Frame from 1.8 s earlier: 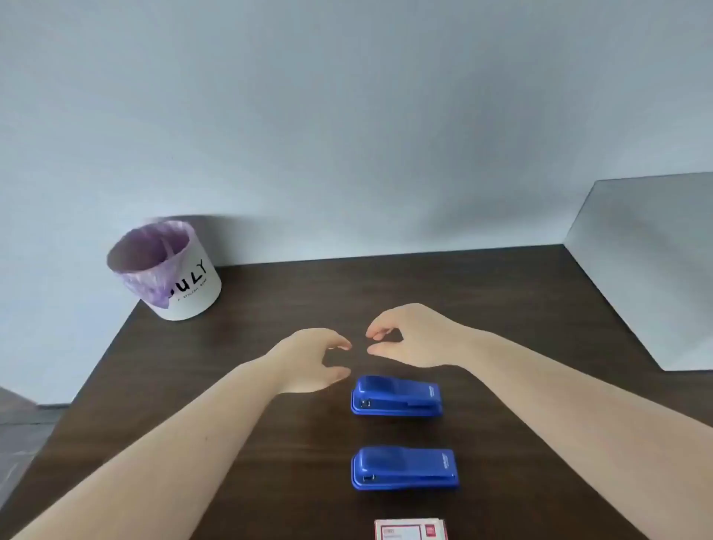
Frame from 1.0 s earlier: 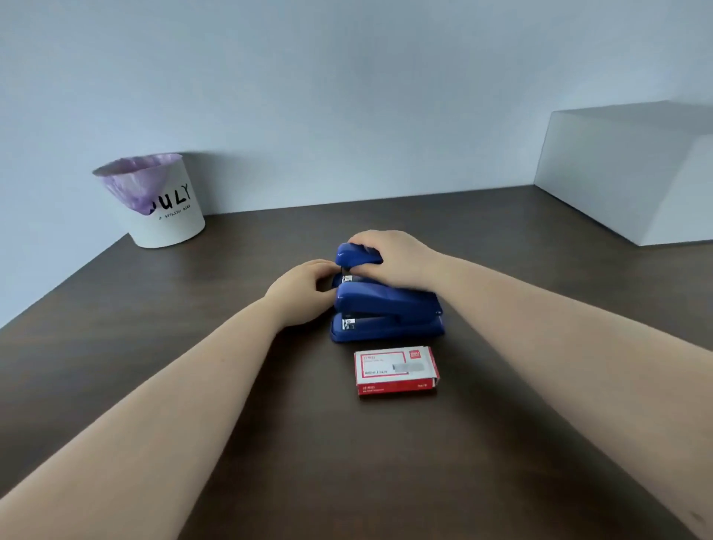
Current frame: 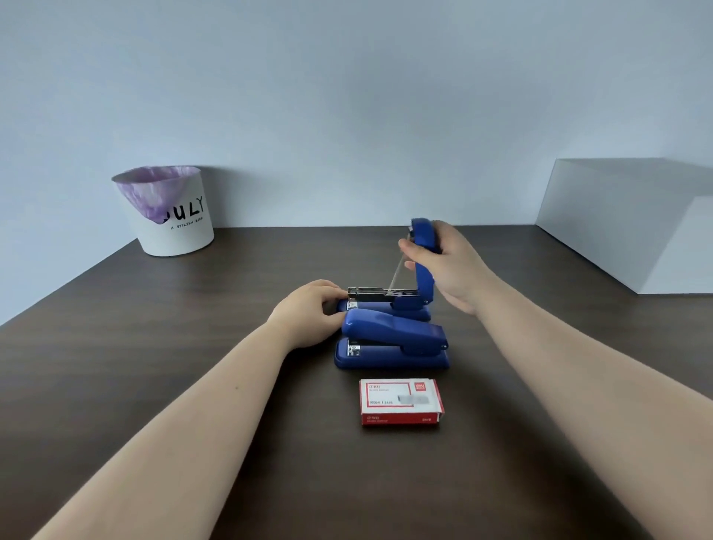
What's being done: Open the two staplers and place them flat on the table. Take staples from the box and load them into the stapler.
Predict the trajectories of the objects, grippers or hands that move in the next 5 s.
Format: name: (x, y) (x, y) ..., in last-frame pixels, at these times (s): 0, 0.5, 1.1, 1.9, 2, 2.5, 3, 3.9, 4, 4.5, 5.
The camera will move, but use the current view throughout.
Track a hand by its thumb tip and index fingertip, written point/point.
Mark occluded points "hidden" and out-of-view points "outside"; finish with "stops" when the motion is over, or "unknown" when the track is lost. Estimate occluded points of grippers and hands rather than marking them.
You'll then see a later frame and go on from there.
red and white staple box: (401, 401) (401, 401) (401, 401) (401, 401) (401, 401) (401, 401) (401, 401) (400, 395) (401, 389) (389, 382) (380, 379)
left hand: (346, 314)/(348, 296) (342, 313)/(347, 303) (342, 302)/(338, 286) (364, 357)/(357, 339) (364, 354)/(358, 338) (362, 352)/(354, 336) (358, 353)/(352, 335) (393, 424)/(403, 376) (393, 413)/(395, 374) (384, 405)/(370, 371) (375, 406)/(362, 366)
right hand: (400, 244)/(407, 243) (437, 272)/(467, 251) (447, 255)/(458, 240) (383, 313)/(382, 289) (395, 309)/(395, 285) (451, 298)/(456, 266) (473, 335)/(456, 306) (426, 407)/(402, 368) (426, 405)/(404, 372) (437, 387)/(419, 366) (451, 390)/(434, 362)

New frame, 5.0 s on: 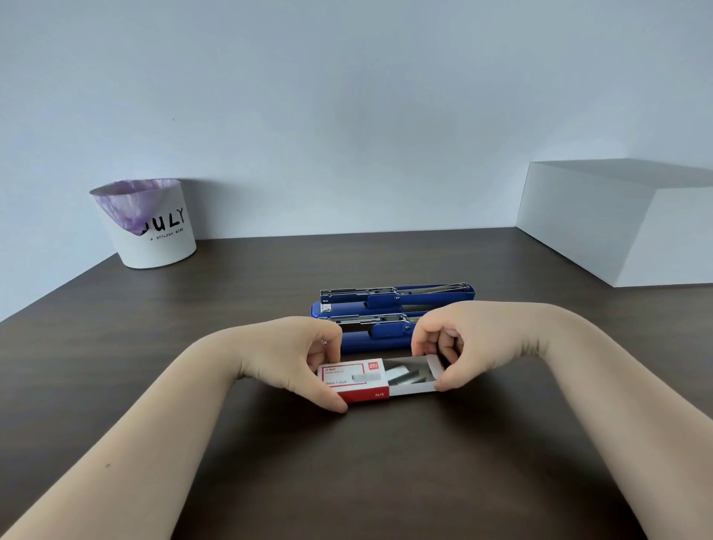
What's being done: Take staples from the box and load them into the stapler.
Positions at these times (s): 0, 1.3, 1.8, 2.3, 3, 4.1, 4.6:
silver strip of staples: (398, 372) (395, 374) (402, 317) (379, 283) (358, 288) (360, 291) (369, 291)
left hand: (349, 405)/(337, 366) (344, 408)/(333, 365) (351, 381)/(338, 352) (333, 309)/(324, 315) (318, 311)/(330, 291) stops
right hand: (427, 386)/(409, 359) (391, 371)/(385, 369) (404, 325)/(407, 321) (390, 280)/(375, 272) (364, 282)/(357, 282) (362, 284)/(359, 289) (390, 285)/(393, 300)

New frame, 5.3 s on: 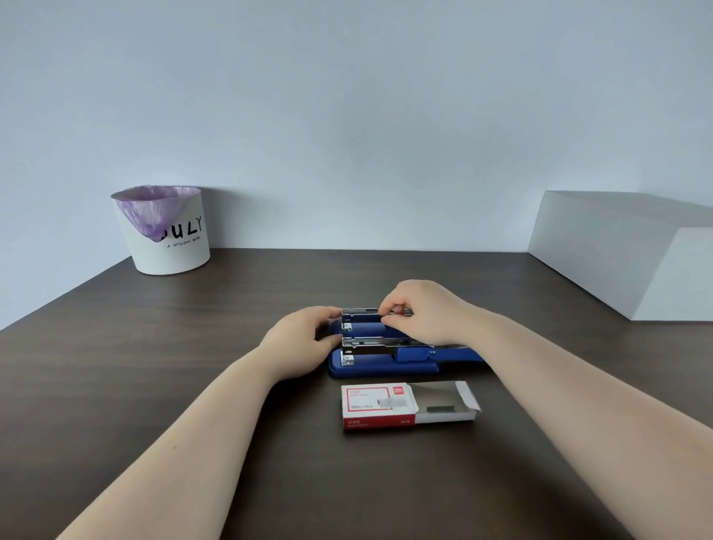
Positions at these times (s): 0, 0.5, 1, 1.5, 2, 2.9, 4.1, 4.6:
silver strip of staples: (440, 409) (440, 409) (440, 409) (420, 373) (412, 322) (398, 334) (368, 342) hidden
left hand: (339, 333)/(346, 308) (386, 349)/(363, 362) (404, 421)/(389, 386) (402, 420)/(387, 385) (403, 419)/(391, 382) (353, 367)/(344, 339) (351, 371)/(341, 346) (345, 326)/(333, 327)
right hand: (385, 314)/(380, 318) (425, 385)/(424, 382) (424, 397)/(421, 388) (418, 360)/(419, 367) (422, 318)/(422, 322) (401, 337)/(388, 324) (375, 337)/(389, 364) (411, 406)/(400, 360)

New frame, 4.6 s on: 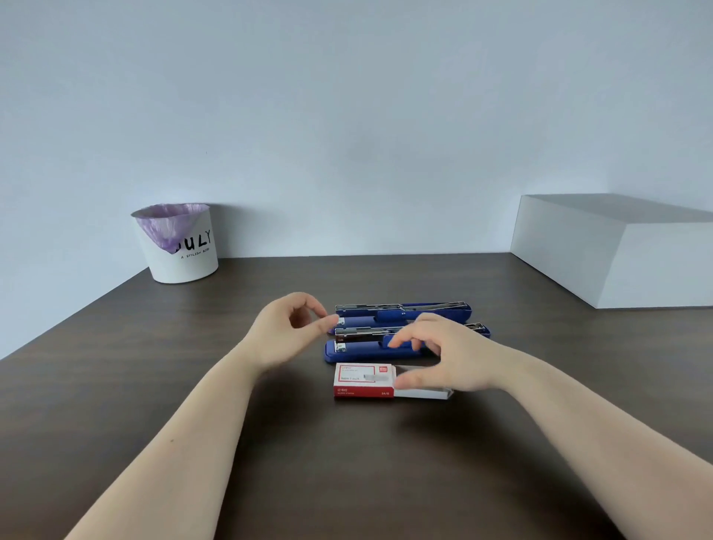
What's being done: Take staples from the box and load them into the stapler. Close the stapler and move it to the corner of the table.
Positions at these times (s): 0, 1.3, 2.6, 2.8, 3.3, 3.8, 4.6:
blue stapler: (388, 315) (388, 315) (386, 314) (387, 314) (384, 312) (359, 306) (366, 301)
left hand: (336, 318)/(327, 320) (375, 389)/(373, 357) (346, 324)/(339, 317) (343, 325)/(339, 315) (344, 323)/(337, 312) (344, 321)/(337, 311) (330, 349)/(338, 337)
right hand: (391, 379)/(383, 344) (406, 390)/(421, 377) (446, 321)/(442, 315) (442, 319)/(440, 311) (426, 284)/(435, 259) (352, 302)/(343, 283) (442, 349)/(440, 335)

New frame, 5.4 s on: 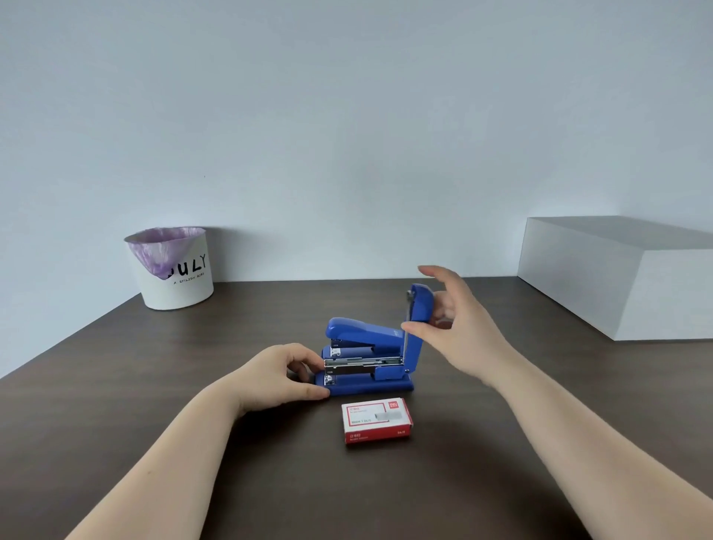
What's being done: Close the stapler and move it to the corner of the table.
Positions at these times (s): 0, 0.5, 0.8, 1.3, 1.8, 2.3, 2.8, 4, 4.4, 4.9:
blue stapler: (363, 337) (363, 337) (363, 337) (366, 332) (413, 318) (440, 321) (447, 321) (505, 284) (516, 272) (523, 269)
blue stapler: (371, 371) (367, 369) (368, 364) (367, 364) (365, 364) (368, 357) (393, 352) (439, 294) (450, 287) (450, 286)
left hand: (328, 393)/(327, 370) (328, 392)/(327, 372) (328, 385)/(324, 365) (329, 381)/(317, 378) (329, 380)/(317, 379) (327, 356)/(335, 365) (417, 324)/(397, 344) (446, 295)/(443, 297) (458, 284)/(450, 289) (467, 281)/(448, 289)
right hand: (402, 324)/(414, 272) (371, 357)/(362, 337) (406, 326)/(400, 317) (392, 340)/(389, 319) (421, 328)/(437, 326) (444, 333)/(463, 332) (449, 334)/(468, 331) (511, 296)/(522, 294) (526, 284)/(531, 280) (540, 282)/(535, 275)

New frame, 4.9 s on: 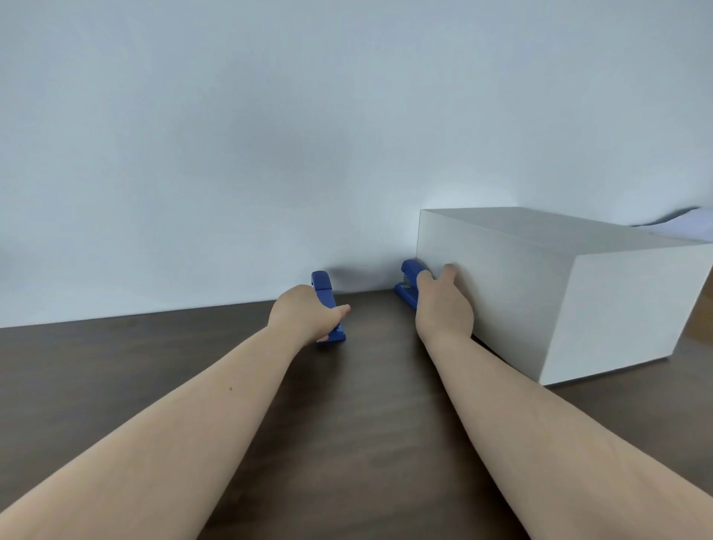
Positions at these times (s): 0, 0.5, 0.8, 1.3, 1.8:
blue stapler: (413, 285) (421, 284) (425, 288) stops
blue stapler: (328, 306) (336, 305) (368, 301) (403, 291) (408, 292)
left hand: (342, 304)/(318, 316) (347, 306)/(328, 319) (380, 303)/(361, 313) (408, 299)/(404, 311) (395, 296)/(404, 312)
right hand: (437, 298)/(431, 288) (445, 293)/(436, 287) (455, 299)/(442, 293) (460, 296)/(446, 289) (454, 296)/(443, 290)

